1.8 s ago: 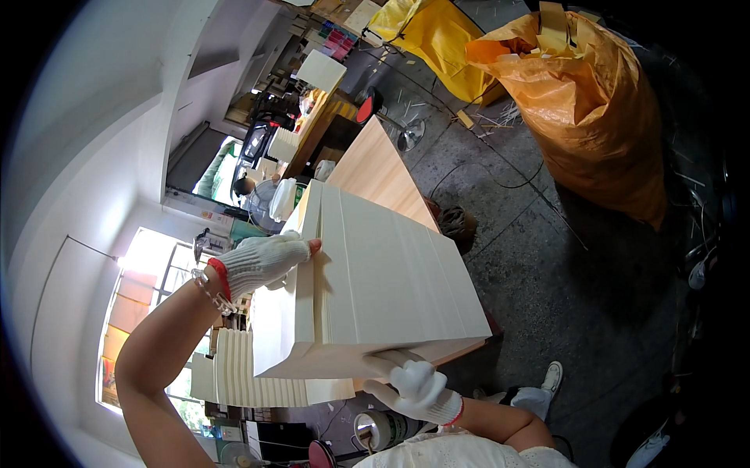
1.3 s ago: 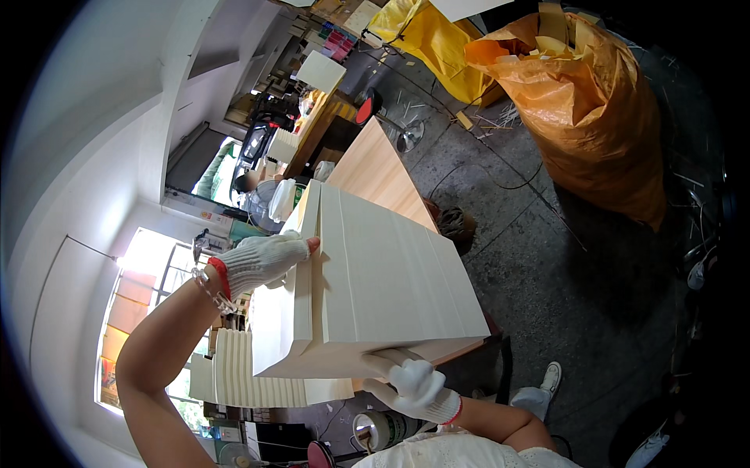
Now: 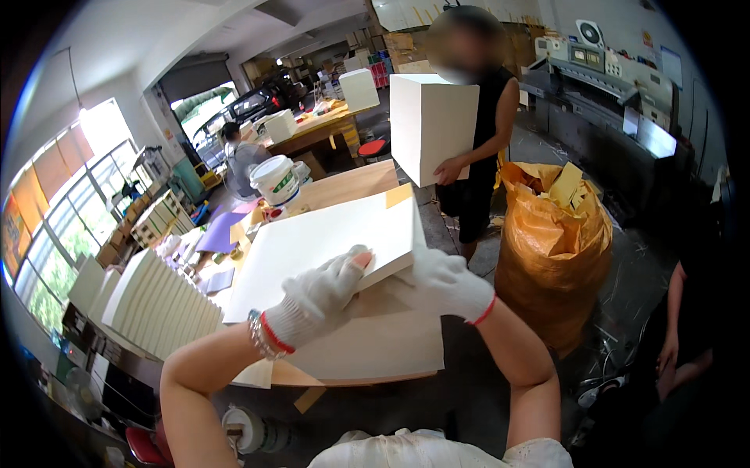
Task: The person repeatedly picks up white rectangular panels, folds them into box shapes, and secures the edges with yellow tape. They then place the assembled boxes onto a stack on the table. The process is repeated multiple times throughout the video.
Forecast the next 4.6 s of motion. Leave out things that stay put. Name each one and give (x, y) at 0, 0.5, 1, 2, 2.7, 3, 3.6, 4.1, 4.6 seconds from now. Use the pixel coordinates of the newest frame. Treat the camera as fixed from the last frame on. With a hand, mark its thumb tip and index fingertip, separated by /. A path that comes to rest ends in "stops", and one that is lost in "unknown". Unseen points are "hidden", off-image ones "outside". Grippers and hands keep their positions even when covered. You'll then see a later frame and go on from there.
bundle of white paper sheets: (319, 248) (154, 229) (123, 268) (218, 332) (220, 338) (219, 338) (223, 335) (227, 331) (255, 368)
yellow paper slip: (398, 195) hidden hidden (239, 325) (236, 320) (237, 321) (238, 322) (237, 325) (238, 279)
left hand: (357, 298)/(366, 257) (130, 202)/(127, 184) (130, 239)/(132, 230) (216, 373)/(213, 360) (221, 381)/(221, 370) (220, 380)/(221, 371) (220, 378)/(220, 368) (232, 324)/(232, 326) (248, 285)/(239, 277)
right hand: (391, 281)/(387, 263) (275, 338)/(271, 317) (244, 339)/(232, 306) (268, 363)/(285, 351) (263, 387)/(261, 370) (263, 386)/(262, 370) (259, 387)/(262, 368) (264, 335)/(287, 327) (306, 401)/(323, 387)

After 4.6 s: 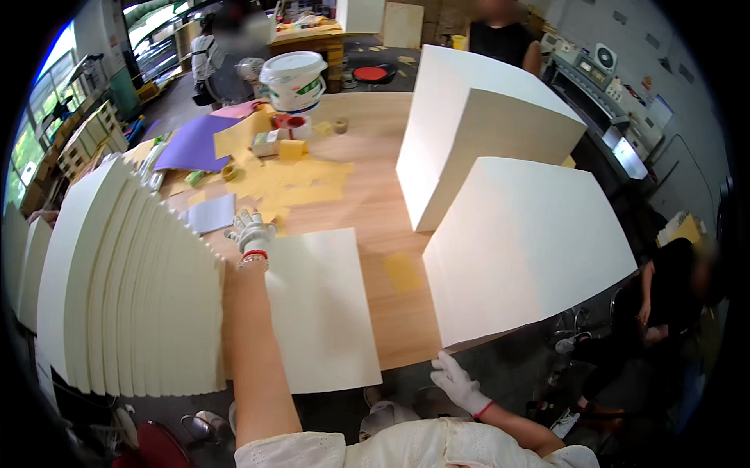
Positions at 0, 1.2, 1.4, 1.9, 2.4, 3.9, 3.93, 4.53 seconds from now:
left hand: (274, 224)/(252, 210) (613, 267)/(628, 242) (611, 277)/(626, 247) (603, 291)/(615, 248) (622, 235)/(610, 205) (570, 175)/(546, 138) (571, 175)/(547, 139) (578, 165)/(561, 148)
right hand: (434, 379)/(441, 356) (548, 333)/(536, 320) (546, 334)/(538, 323) (533, 338)/(524, 331) (525, 340)/(516, 336) (497, 353)/(491, 345) (497, 353)/(491, 345) (610, 287)/(611, 274)

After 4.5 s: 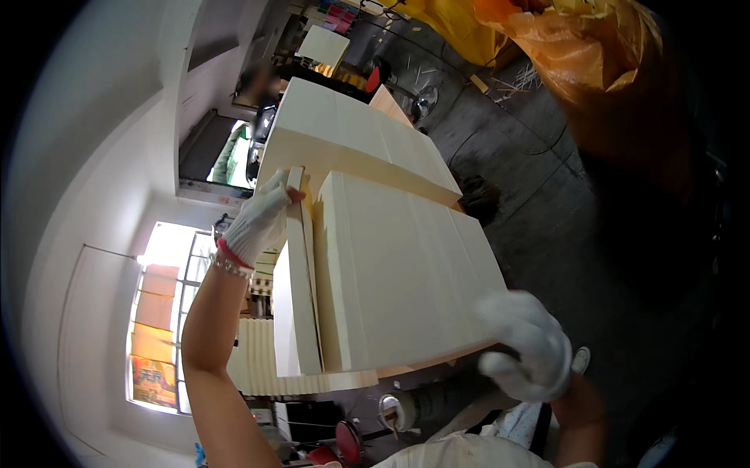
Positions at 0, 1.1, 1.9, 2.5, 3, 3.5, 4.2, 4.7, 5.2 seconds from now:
bundle of white paper sheets: (295, 281) (282, 309) (227, 314) (229, 357) (328, 345) (351, 339) (341, 343) stops
left hand: (301, 188)/(303, 171) (328, 344)/(292, 313) (193, 339)/(188, 332) (222, 368)/(224, 368) (308, 335)/(296, 329) (328, 334)/(332, 333) (343, 384)/(339, 372) stops
right hand: (478, 357)/(481, 323) (324, 321)/(330, 289) (303, 375)/(292, 361) (291, 381)/(278, 359) (343, 365)/(349, 352) (350, 363)/(366, 350) (360, 389)/(353, 369) stops

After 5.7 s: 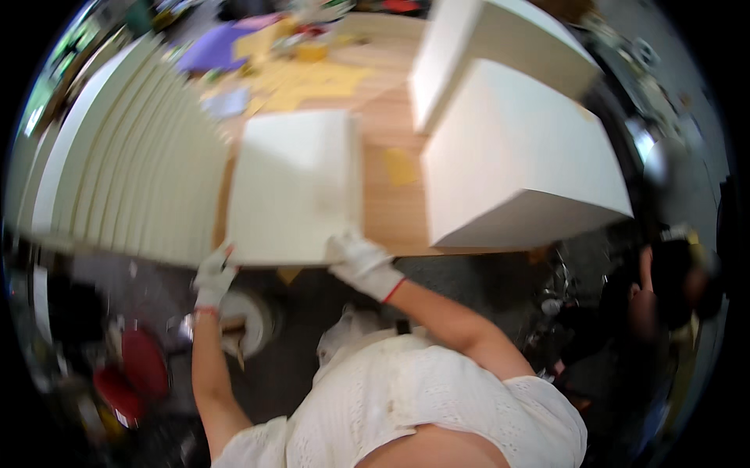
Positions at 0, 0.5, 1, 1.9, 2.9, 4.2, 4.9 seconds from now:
bundle of white paper sheets: (291, 185) (333, 207) stops
bundle of white paper sheets: hidden hidden hidden hidden (568, 132) (578, 145) (589, 150)
left hand: (235, 266)/(229, 242) (240, 209)/(233, 174) (608, 152)/(609, 137) (615, 206)/(617, 165) (575, 87)/(558, 91) (593, 69)/(579, 83) (598, 40)/(581, 57)
right hand: (335, 267)/(335, 245) (458, 279)/(450, 256) (532, 264)/(532, 251) (561, 266)/(555, 253) (558, 251)/(558, 243) (561, 252)/(561, 242) (609, 181)/(606, 167)

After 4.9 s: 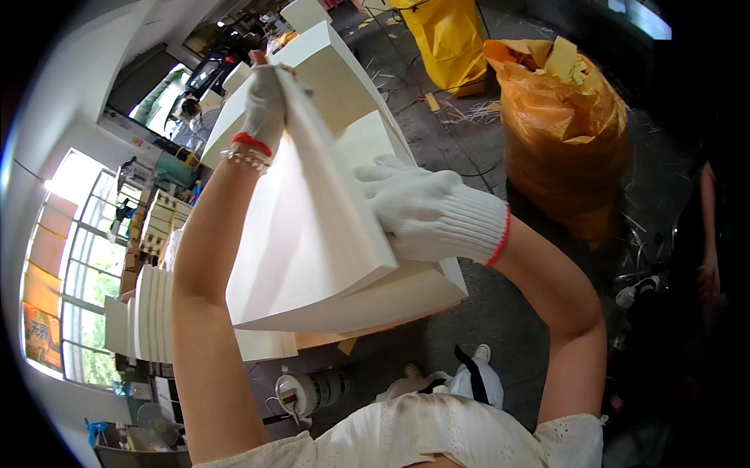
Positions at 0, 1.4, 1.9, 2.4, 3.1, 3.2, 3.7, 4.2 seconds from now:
bundle of white paper sheets: (305, 222) (185, 222) (202, 199) (207, 152) (160, 262) (178, 272) (252, 286) (294, 295)
left hand: (254, 53)/(290, 76) (106, 274)/(103, 268) (115, 249)/(114, 240) (123, 203)/(124, 198) (143, 339)/(126, 343) (158, 344)/(136, 348) (207, 306)/(191, 296) (243, 303)/(241, 299)
right hand: (382, 226)/(363, 209) (254, 329)/(239, 316) (256, 335)/(238, 317) (257, 336)/(236, 315) (229, 338)/(212, 306) (244, 340)/(234, 312) (259, 326)/(261, 312) (274, 330)/(289, 312)

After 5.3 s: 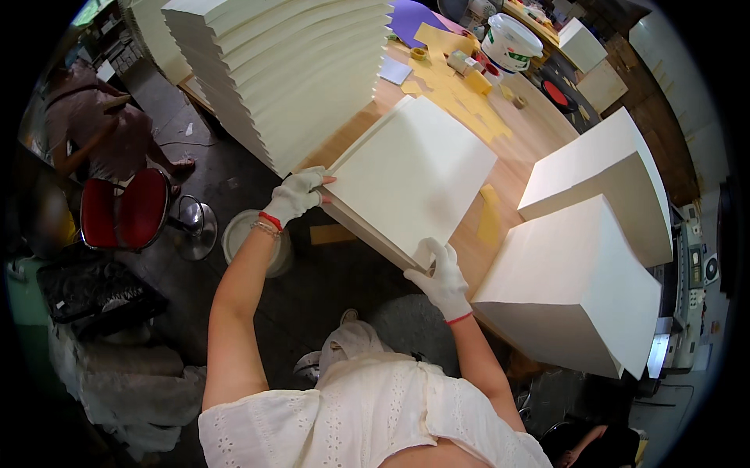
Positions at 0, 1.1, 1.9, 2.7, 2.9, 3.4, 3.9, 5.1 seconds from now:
bundle of white paper sheets: (412, 178) (380, 187) stops
single white paper sheet: (574, 275) (511, 225) (534, 183) (607, 234) (612, 243) (614, 297) (627, 328) hidden
left hand: (318, 194)/(332, 179) (314, 189)/(318, 166) (527, 190)/(534, 192) (603, 258)/(602, 247) (596, 279)/(594, 269) (620, 335)/(623, 331) (602, 354)/(617, 352) (613, 349)/(620, 353)
right hand: (413, 271)/(429, 242) (441, 251)/(451, 234) (504, 273)/(505, 273) (591, 335)/(611, 305) (591, 361)/(610, 329) (600, 391)/(612, 383) (603, 371)/(610, 363) (593, 375)/(599, 367)

